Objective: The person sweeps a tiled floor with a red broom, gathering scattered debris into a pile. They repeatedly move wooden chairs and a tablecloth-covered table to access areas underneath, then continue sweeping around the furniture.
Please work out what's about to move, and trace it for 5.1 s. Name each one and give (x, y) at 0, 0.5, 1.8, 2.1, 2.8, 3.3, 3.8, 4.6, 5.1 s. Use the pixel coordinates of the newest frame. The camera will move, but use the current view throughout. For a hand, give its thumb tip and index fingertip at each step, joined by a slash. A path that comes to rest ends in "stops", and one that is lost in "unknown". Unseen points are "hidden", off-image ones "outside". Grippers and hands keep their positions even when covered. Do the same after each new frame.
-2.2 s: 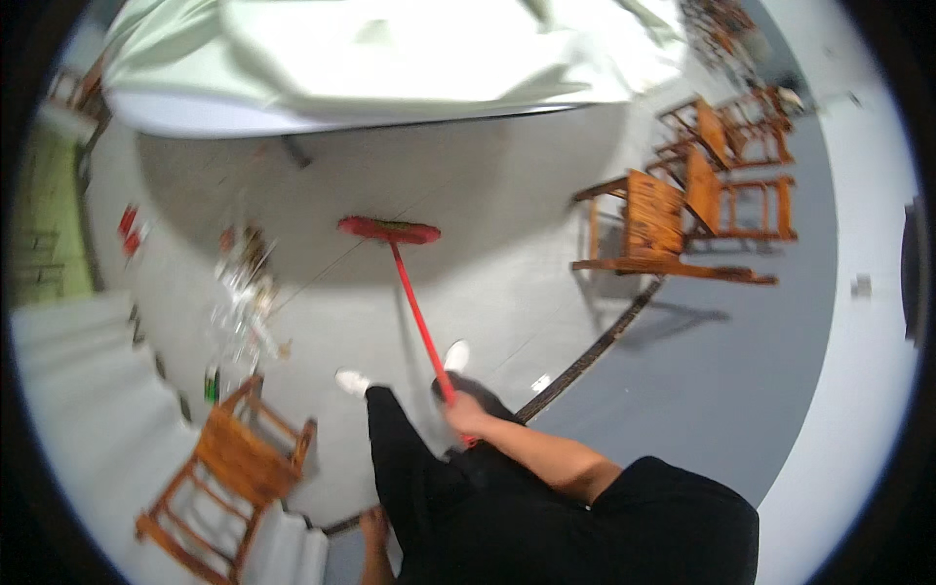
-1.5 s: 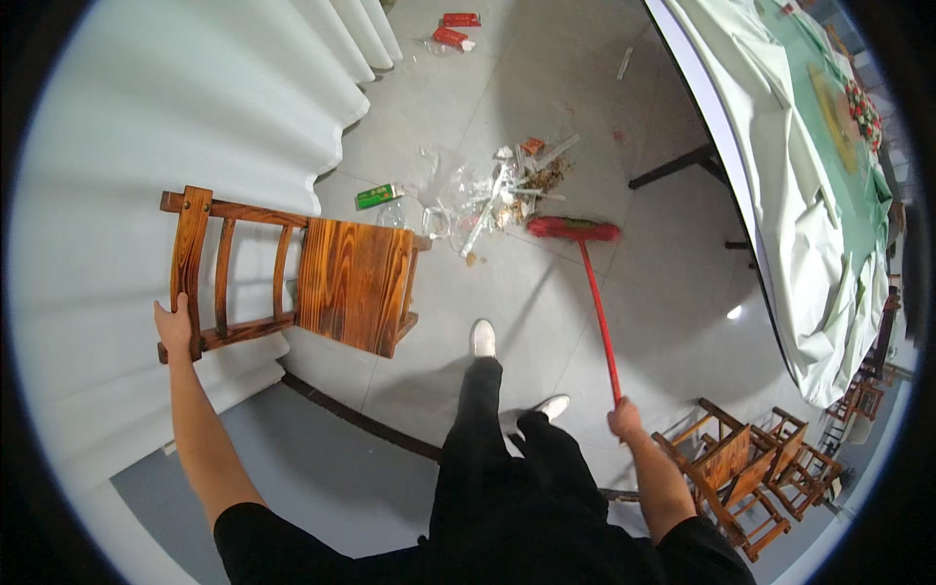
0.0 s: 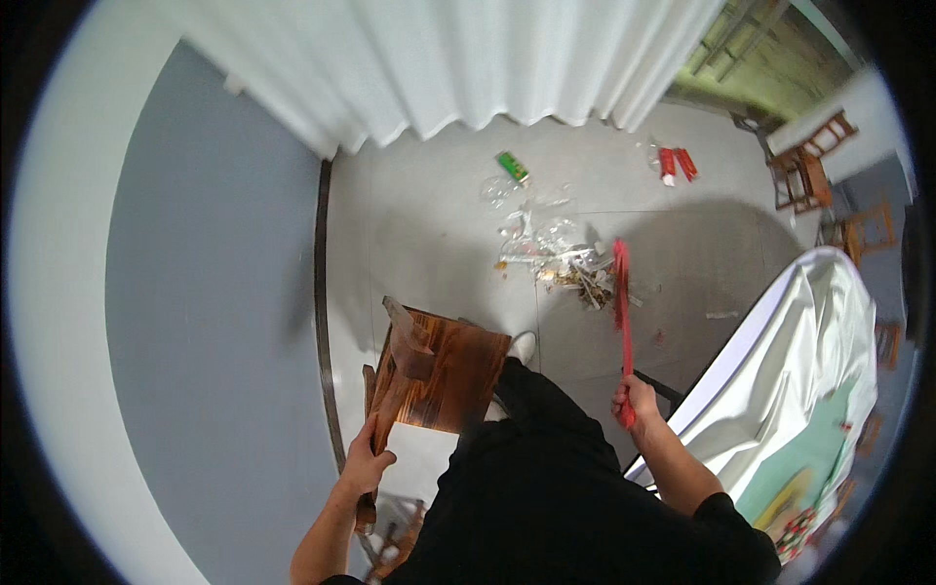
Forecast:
red broom: (624, 322) (557, 330) (529, 226) (521, 206) (516, 182) (552, 189) (555, 183) (612, 215) (609, 146)
wooden chair: (421, 377) (396, 519) (407, 479) hidden hidden hidden hidden hidden hidden
white curtain: (468, 61) (468, 61) (468, 61) (468, 61) (468, 61) (468, 61) hidden hidden (180, 6)
left hand: (392, 456)/(375, 415) (382, 573)/(386, 568) (399, 485)/(395, 485) (366, 433)/(360, 429) (282, 218)/(285, 217) outside unknown
right hand: (624, 380)/(623, 386) (585, 381)/(586, 388) (609, 248)/(623, 253) (619, 244)/(625, 247) (571, 223)/(575, 227) (548, 269)/(548, 278) (469, 229)/(459, 238) (556, 262)/(555, 275) (565, 200)/(558, 211)

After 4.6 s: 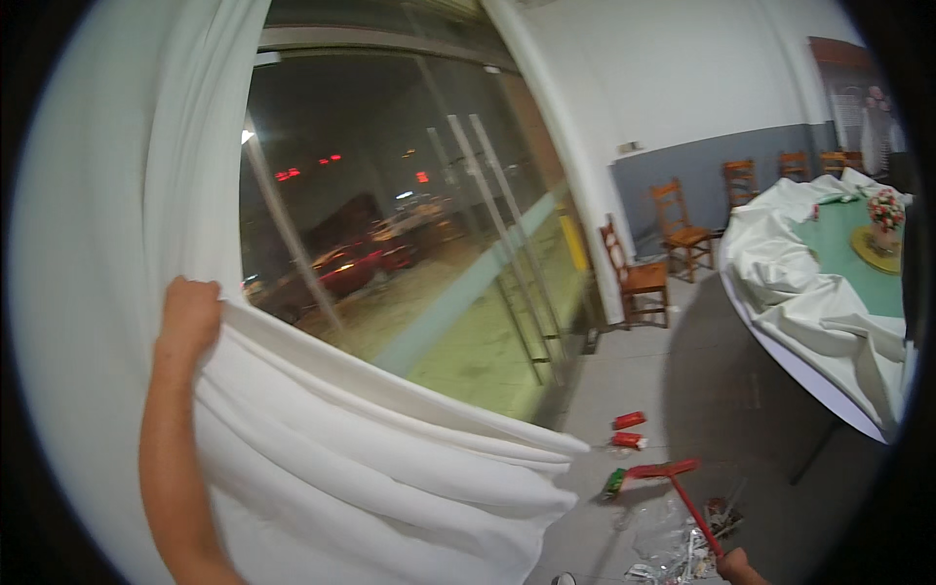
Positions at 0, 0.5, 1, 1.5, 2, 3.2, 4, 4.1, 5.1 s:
red broom: (690, 507) (642, 503) (606, 563) outside outside outside outside outside outside
white curtain: (263, 395) hidden hidden hidden hidden hidden outside stops
right hand: (718, 559)/(724, 559) (674, 550)/(678, 557) outside outside outside outside outside outside outside

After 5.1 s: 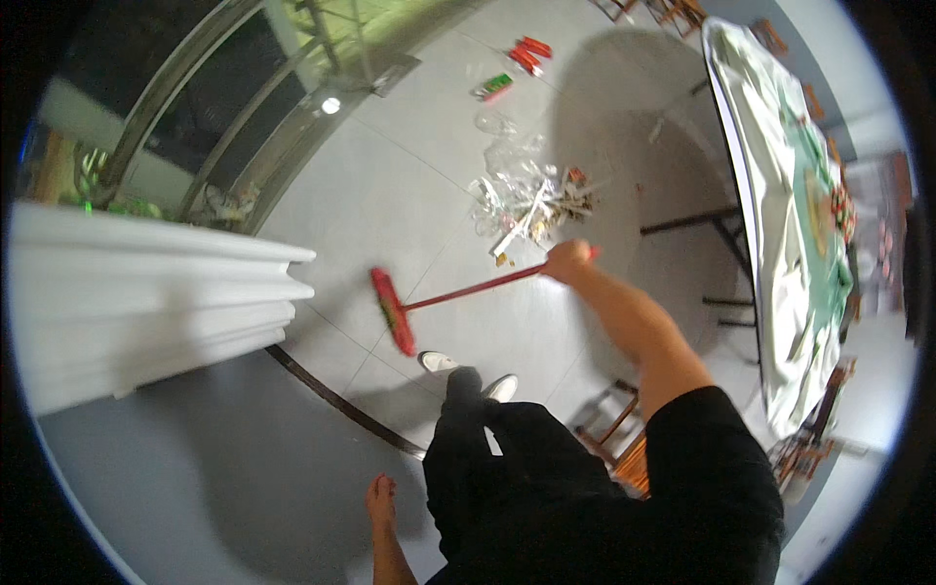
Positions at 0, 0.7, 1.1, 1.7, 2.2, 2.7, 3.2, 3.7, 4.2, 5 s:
red broom: (461, 292) (552, 388) (525, 301) (531, 138) (436, 287) (483, 81) (410, 114) (467, 114) (511, 106) (585, 276)
green carton: (494, 86) (494, 86) (494, 86) (494, 86) (494, 86) (502, 46) (495, 40) stops
red carton with open white end: (525, 60) (525, 60) (525, 60) (525, 60) (525, 60) (525, 20) (531, 54) stops
pile of paper and plastic scraps: (526, 202) (526, 202) (553, 185) (563, 116) (567, 118) (562, 127) (559, 134) stops
left hand: (384, 480)/(390, 477) (381, 405)/(382, 412) (331, 374)/(331, 386) (277, 284)/(283, 298) (294, 236)/(293, 250) (241, 178)/(240, 190) (252, 199)/(251, 218) (254, 197)/(242, 209) (290, 166)/(283, 178) (483, 262)/(469, 222)
right hand: (549, 271)/(563, 265) (586, 475)/(588, 487) (546, 401)/(546, 415) (527, 211)/(522, 224) (419, 390)/(420, 406) (458, 139)/(452, 150) (372, 167)/(367, 186) (428, 177)/(425, 196) (485, 168)/(477, 185) (608, 364)/(607, 381)

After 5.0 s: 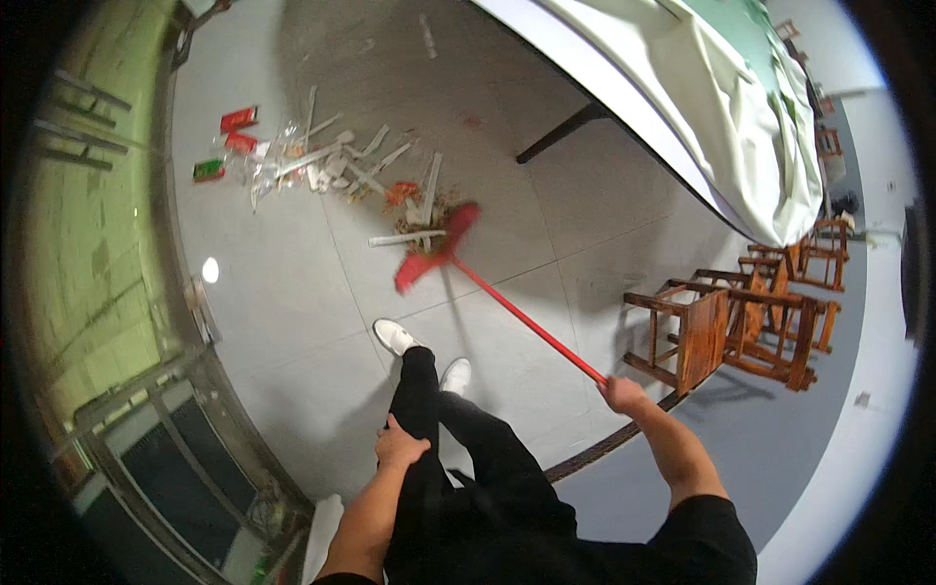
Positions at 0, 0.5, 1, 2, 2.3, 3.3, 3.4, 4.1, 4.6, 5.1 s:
red broom: (512, 309) (364, 167) (564, 261) (549, 171) (429, 93) (453, 222) (406, 174) (406, 81) (453, 64) (377, 60)
pile of paper and plastic scraps: (351, 173) (294, 142) stops
white paper sleeve: (427, 35) (427, 35) (427, 35) (427, 35) (427, 35) (427, 35) (427, 35) (427, 35) (427, 35) (343, 11)
long white paper sleeve: (407, 237) (298, 196) (448, 256) (451, 247) (451, 247) (354, 176) (355, 166) (336, 166) stops
left hand: (428, 445)/(385, 415) (443, 428)/(398, 410) (469, 382)/(417, 380) (472, 377)/(426, 374) (468, 382)/(423, 377) (465, 385)/(422, 379) (460, 383)/(417, 378) (415, 350)/(381, 349) (368, 317)/(329, 317) (312, 309)/(290, 298)
right hand: (600, 385)/(611, 388) (459, 221)/(474, 225) (663, 321)/(669, 321) (638, 223)/(650, 231) (513, 116)/(533, 127) (568, 280)/(583, 283) (523, 221)/(541, 226) (501, 120)/(523, 138) (486, 121)/(493, 136) (398, 129)/(402, 154)

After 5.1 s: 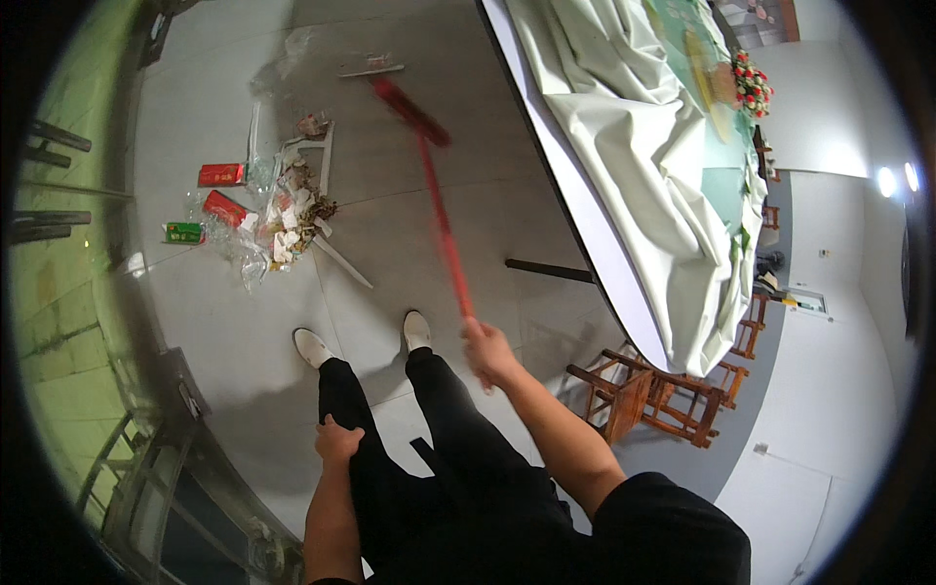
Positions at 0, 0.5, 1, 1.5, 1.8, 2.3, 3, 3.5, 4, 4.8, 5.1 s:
red broom: (439, 209) (436, 275) (465, 298) (546, 403) (536, 362) (491, 398) (453, 385) (454, 337) (508, 371) (508, 306) (507, 418)
left hand: (359, 433)/(326, 415) (336, 436)/(306, 416) (334, 439)/(308, 417) (341, 436)/(309, 407) (333, 451)/(300, 418) (322, 463)/(296, 429) (312, 456)/(282, 429) (338, 470)/(298, 440) (531, 373)/(533, 336) (617, 275)/(638, 238) (639, 315)/(671, 290)
right hand: (467, 315)/(466, 334) (404, 361)/(408, 363) (442, 374)/(447, 380) (541, 464)/(539, 466) (502, 399)/(504, 402) (470, 476)/(467, 478) (484, 521)/(483, 513) (522, 433)/(523, 427) (551, 447)/(551, 451) (503, 371)/(496, 374) (517, 503)/(512, 506)

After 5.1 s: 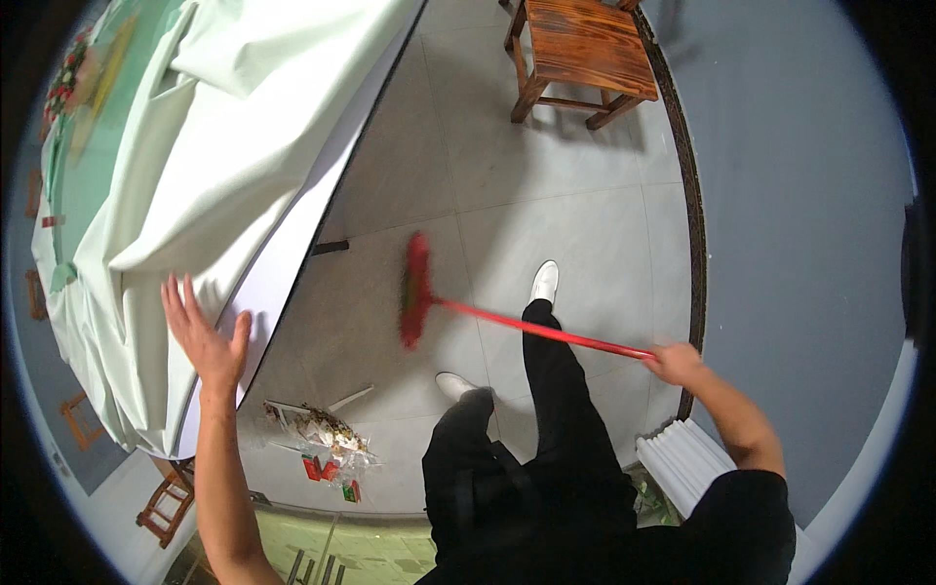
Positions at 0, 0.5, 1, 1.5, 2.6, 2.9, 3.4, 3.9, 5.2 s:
red broom: (512, 322) (463, 242) (573, 93) (454, 273) (511, 74) (473, 49) (418, 108) (302, 215) (550, 123)
pale green tablecloth: (168, 175) (168, 175) (168, 175) (168, 175) (168, 175) (168, 175) hidden hidden (265, 102)
left hand: (246, 306)/(191, 271) (324, 125)/(282, 82) (332, 131)/(288, 87) (325, 131)/(283, 88) (421, 31)/outside (245, 21)/(236, 17) (176, 89)/(166, 98) (171, 89)/(160, 102) (292, 19)/(289, 5)
right hand: (643, 361)/(652, 357) (565, 233)/(569, 227) (661, 63)/(681, 58) (496, 249)/(499, 246) (577, 143)/(585, 160) (533, 102)/(541, 112) (513, 149)/(513, 152) (332, 241)/(335, 239) (618, 137)/(624, 137)

